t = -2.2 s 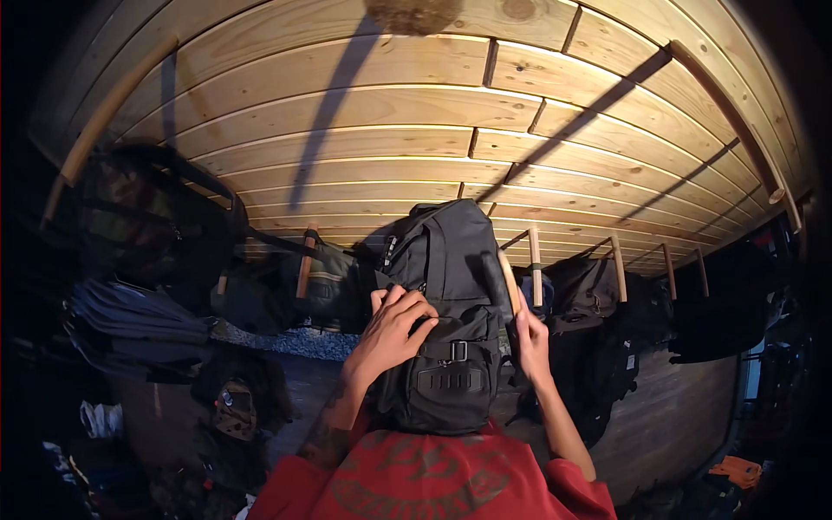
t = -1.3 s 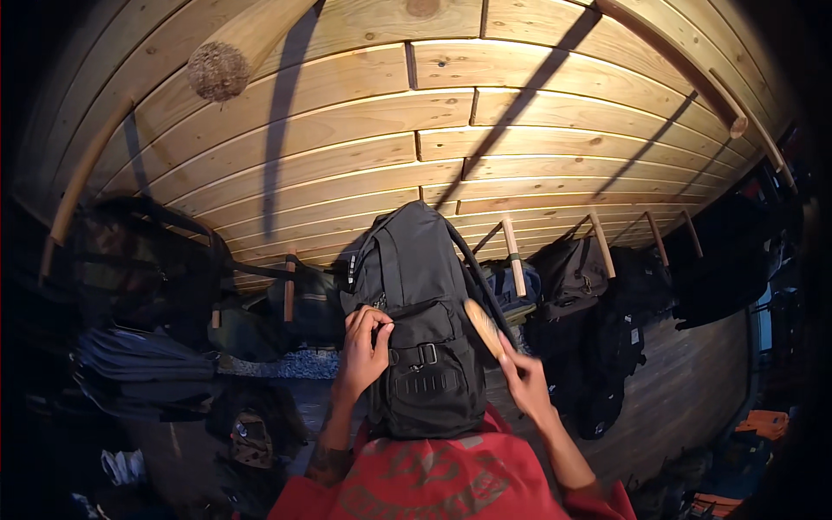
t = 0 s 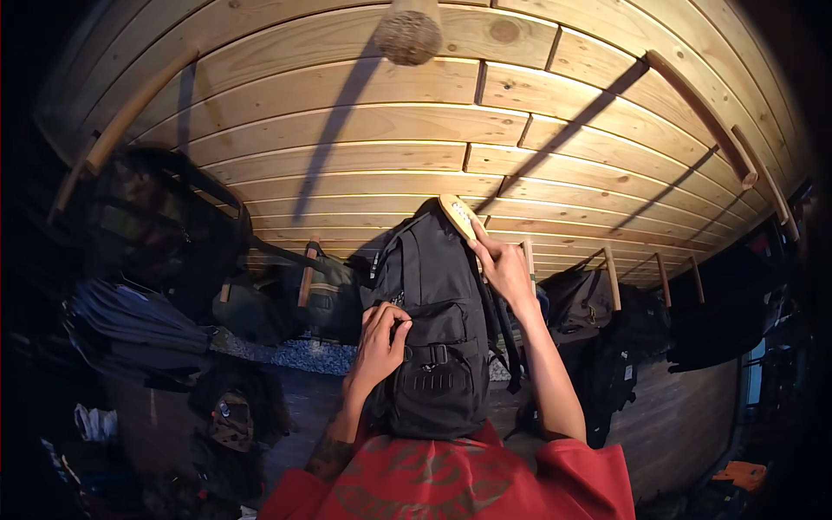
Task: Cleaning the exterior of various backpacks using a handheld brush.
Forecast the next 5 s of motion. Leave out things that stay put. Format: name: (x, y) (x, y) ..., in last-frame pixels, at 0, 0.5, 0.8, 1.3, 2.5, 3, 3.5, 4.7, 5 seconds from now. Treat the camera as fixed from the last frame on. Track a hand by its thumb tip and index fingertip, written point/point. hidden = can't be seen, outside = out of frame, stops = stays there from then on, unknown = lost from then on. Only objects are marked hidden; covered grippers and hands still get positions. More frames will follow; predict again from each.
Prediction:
wooden hand brush: (462, 221) (476, 333) (452, 222) (486, 346) (440, 227) (469, 308) (440, 221) (437, 272) (472, 285)
left hand: (409, 323)/(404, 321) (406, 324)/(401, 322) (406, 324)/(401, 321) (405, 324)/(400, 323) (399, 322)/(394, 320) (403, 322)/(399, 320) (416, 321)/(412, 319) (425, 325)/(413, 330) (430, 329)/(418, 333)
right hand: (475, 248)/(476, 231) (489, 362)/(489, 335) (465, 249)/(467, 230) (496, 371)/(499, 350) (458, 252)/(459, 231) (488, 325)/(485, 307) (455, 240)/(464, 235) (458, 285)/(457, 269) (499, 298)/(502, 295)

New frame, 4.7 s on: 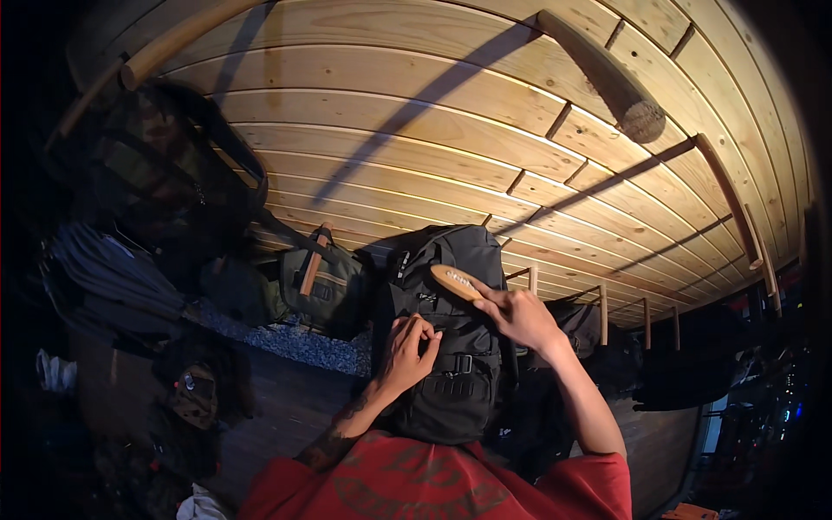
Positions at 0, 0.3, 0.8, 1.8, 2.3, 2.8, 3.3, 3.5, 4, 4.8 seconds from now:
wooden hand brush: (462, 285) (492, 303) (506, 260) (467, 273) (471, 274) (466, 288) (500, 243) (506, 260) (507, 288) (503, 314)
right hand: (481, 301)/(480, 285) (517, 320)/(518, 317) (521, 286)/(521, 264) (484, 296)/(483, 284) (491, 290)/(489, 283) (488, 311)/(484, 301) (512, 268)/(511, 249) (520, 285)/(519, 264) (524, 311)/(523, 292) (521, 340)/(521, 325)

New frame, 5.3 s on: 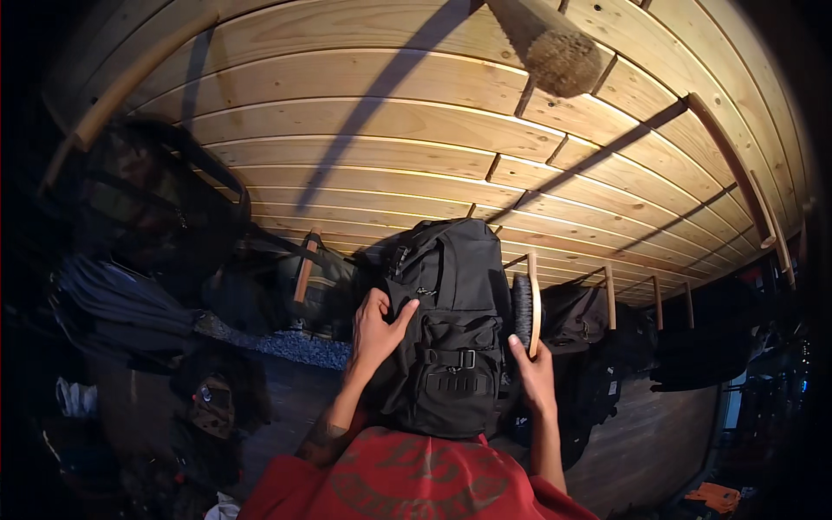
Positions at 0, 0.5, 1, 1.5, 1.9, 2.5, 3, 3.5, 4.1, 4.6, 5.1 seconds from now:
black backpack: (443, 325) (446, 338) (449, 355) (442, 344) (450, 288) (420, 267) (422, 284) (435, 290) (446, 289) (451, 291) (453, 293)
wooden hand brush: (528, 315) (526, 346) (534, 384) (528, 388) (533, 341) (514, 305) (519, 297) (520, 301) (497, 262) (443, 262) (412, 329)
left hand: (413, 304)/(385, 309) (414, 314)/(412, 312) (435, 365)/(432, 361) (477, 418)/(456, 424) (493, 416)/(483, 412) (473, 418)/(475, 404) (444, 380)/(469, 331) (437, 372)/(465, 353) (445, 364)/(474, 350) (451, 370)/(479, 357) (448, 375)/(480, 366)
right hand: (512, 336)/(511, 346) (495, 369)/(495, 374) (503, 407)/(503, 411) (486, 408)/(490, 396) (485, 360)/(489, 349) (481, 326)/(487, 315) (497, 320)/(503, 315) (526, 326)/(550, 286) (516, 308)/(512, 272) (472, 303)/(458, 263) (453, 347)/(427, 315)

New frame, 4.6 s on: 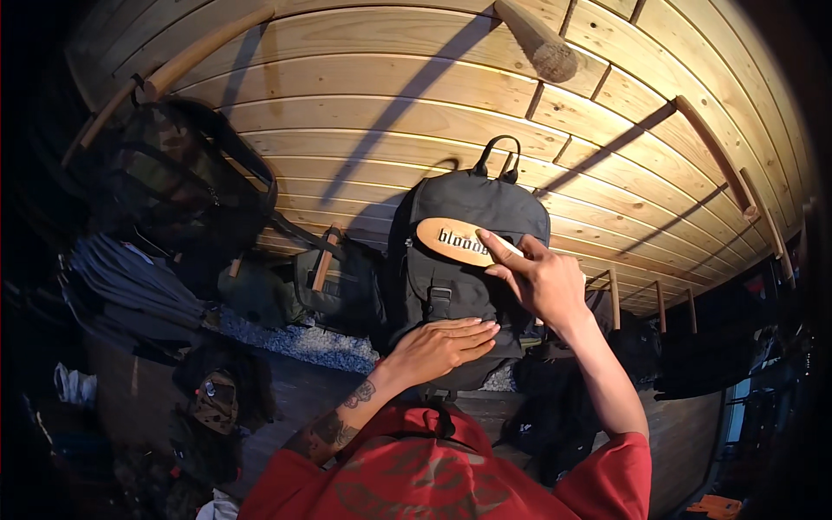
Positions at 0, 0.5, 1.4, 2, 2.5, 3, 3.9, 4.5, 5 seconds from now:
black backpack: (468, 277) (469, 280) (467, 286) (463, 282) (459, 278) (452, 275) (446, 271) (452, 270) (469, 281)
wooden hand brush: (463, 243) (433, 305) (466, 213) (485, 245) (570, 210) (507, 280) (465, 248) (521, 262) (487, 233)
right hand: (489, 282)/(477, 244) (470, 323)/(447, 292) (487, 257)/(486, 214) (518, 268)/(523, 230) (579, 241)/(586, 217) (529, 312)/(531, 276) (484, 283)/(490, 245) (535, 295)/(545, 262) (501, 274)/(514, 237)

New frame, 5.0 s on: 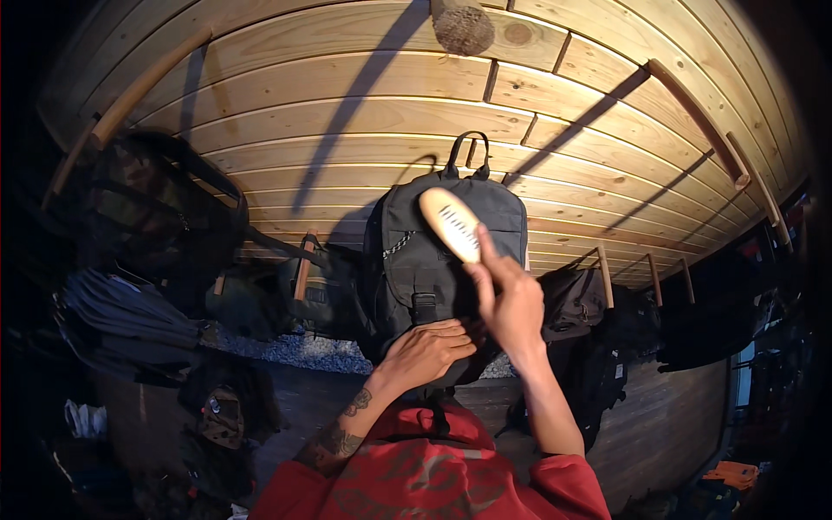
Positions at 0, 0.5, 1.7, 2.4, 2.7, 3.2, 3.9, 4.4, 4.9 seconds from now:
black backpack: (445, 277) (448, 279) (438, 271) (436, 272) (431, 267) (439, 274) (434, 274) (443, 275) (450, 278)
wooden hand brush: (454, 227) (491, 215) (511, 307) (501, 228) (485, 232) (496, 239) (459, 237) (516, 319) (535, 317)
left hand: (451, 356)/(476, 343) (459, 350)/(485, 338) (446, 338)/(471, 324) (449, 343)/(473, 327) (449, 331)/(473, 316) (452, 343)/(475, 328) (444, 342)/(466, 329) (453, 342)/(478, 327) (439, 337)/(445, 330)
right hand: (474, 268)/(483, 229) (499, 255)/(510, 218) (523, 337)/(532, 306) (509, 268)/(524, 236) (498, 267)/(510, 234) (507, 278)/(518, 245) (477, 273)/(486, 238) (527, 346)/(537, 319) (497, 336)/(514, 324)

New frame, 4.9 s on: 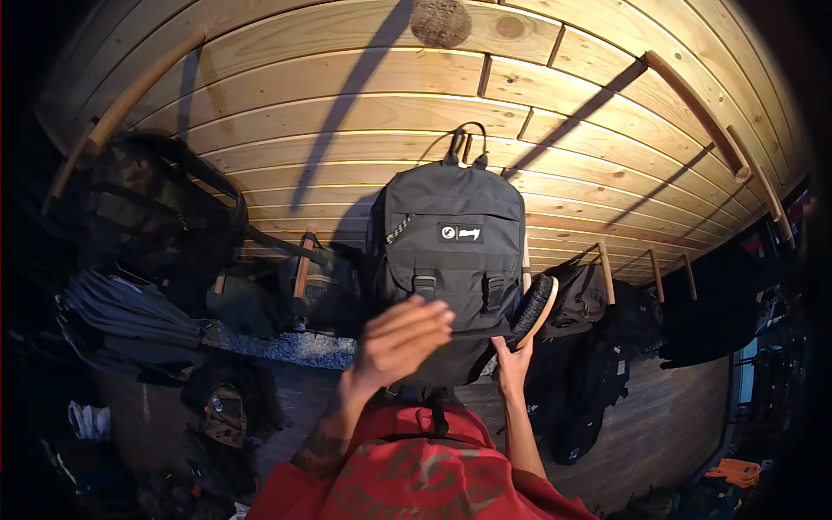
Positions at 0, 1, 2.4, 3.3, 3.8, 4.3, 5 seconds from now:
black backpack: (449, 274) (463, 291) (523, 373) (405, 331) (410, 324) (410, 328) (410, 334)
wooden hand brush: (534, 313) (573, 331) (609, 390) (505, 289) (381, 383) (412, 184) (388, 304)
left hand: (436, 334)/(442, 327) (380, 329)/(373, 302) (454, 421)/(446, 370) (394, 436)/(334, 360) (396, 420)/(337, 367) unknown
right hand: (496, 333)/(514, 320) (537, 344)/(533, 331) (560, 420)/(550, 407) (501, 306)/(498, 315) (437, 400)/(414, 386) (474, 208)/(439, 184) (460, 317)/(420, 309)

